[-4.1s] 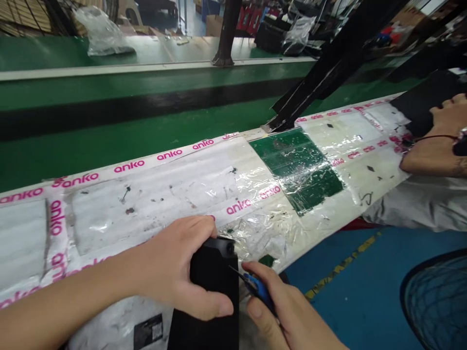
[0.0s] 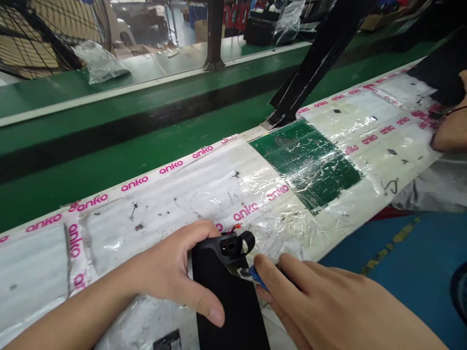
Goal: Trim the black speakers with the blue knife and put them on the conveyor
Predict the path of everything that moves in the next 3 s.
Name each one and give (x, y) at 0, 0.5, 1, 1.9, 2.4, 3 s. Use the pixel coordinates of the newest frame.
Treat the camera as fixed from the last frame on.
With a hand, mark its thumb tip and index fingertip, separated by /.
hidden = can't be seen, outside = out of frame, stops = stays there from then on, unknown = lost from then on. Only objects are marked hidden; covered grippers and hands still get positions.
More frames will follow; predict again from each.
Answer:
blue utility knife: (257, 277) (260, 277) (263, 277) (272, 264) (288, 265) (310, 266)
black cylindrical speaker: (229, 294) (226, 290) (224, 289) (231, 309) (233, 302) (268, 299)
left hand: (222, 330)/(221, 258) (226, 329)/(221, 258) (223, 323)/(227, 262) (245, 319)/(226, 265) (232, 329)/(231, 269) (262, 332)/(244, 249)

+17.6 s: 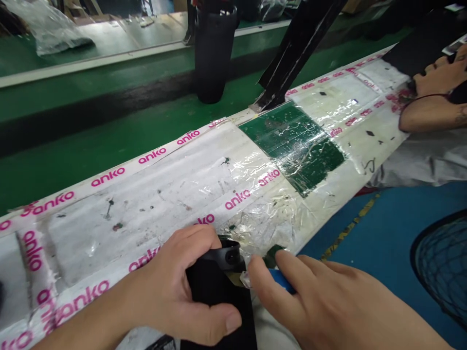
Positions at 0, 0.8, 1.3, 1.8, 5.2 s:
blue utility knife: (277, 279) (301, 247) (312, 292) (313, 281) hidden
black cylindrical speaker: (219, 297) (226, 340) (263, 322) (270, 320) (215, 273)
left hand: (240, 319)/(215, 273) (240, 311)/(210, 276) outside/(251, 261) (256, 341)/(240, 223) (248, 293)/(203, 195)
right hand: (293, 288)/(251, 266) (302, 257)/(276, 246) (290, 299)/(278, 246) (304, 288)/(287, 246) unknown

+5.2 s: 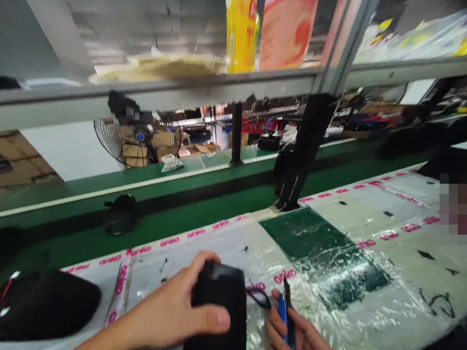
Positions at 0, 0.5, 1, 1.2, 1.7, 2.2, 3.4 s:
black cylindrical speaker: (217, 309) outside outside outside outside (227, 348) outside
left hand: (228, 317)/(221, 264) outside/(241, 299) outside/(239, 323) outside/(236, 321) outside/(237, 328) outside/(230, 329) outside/(232, 282)

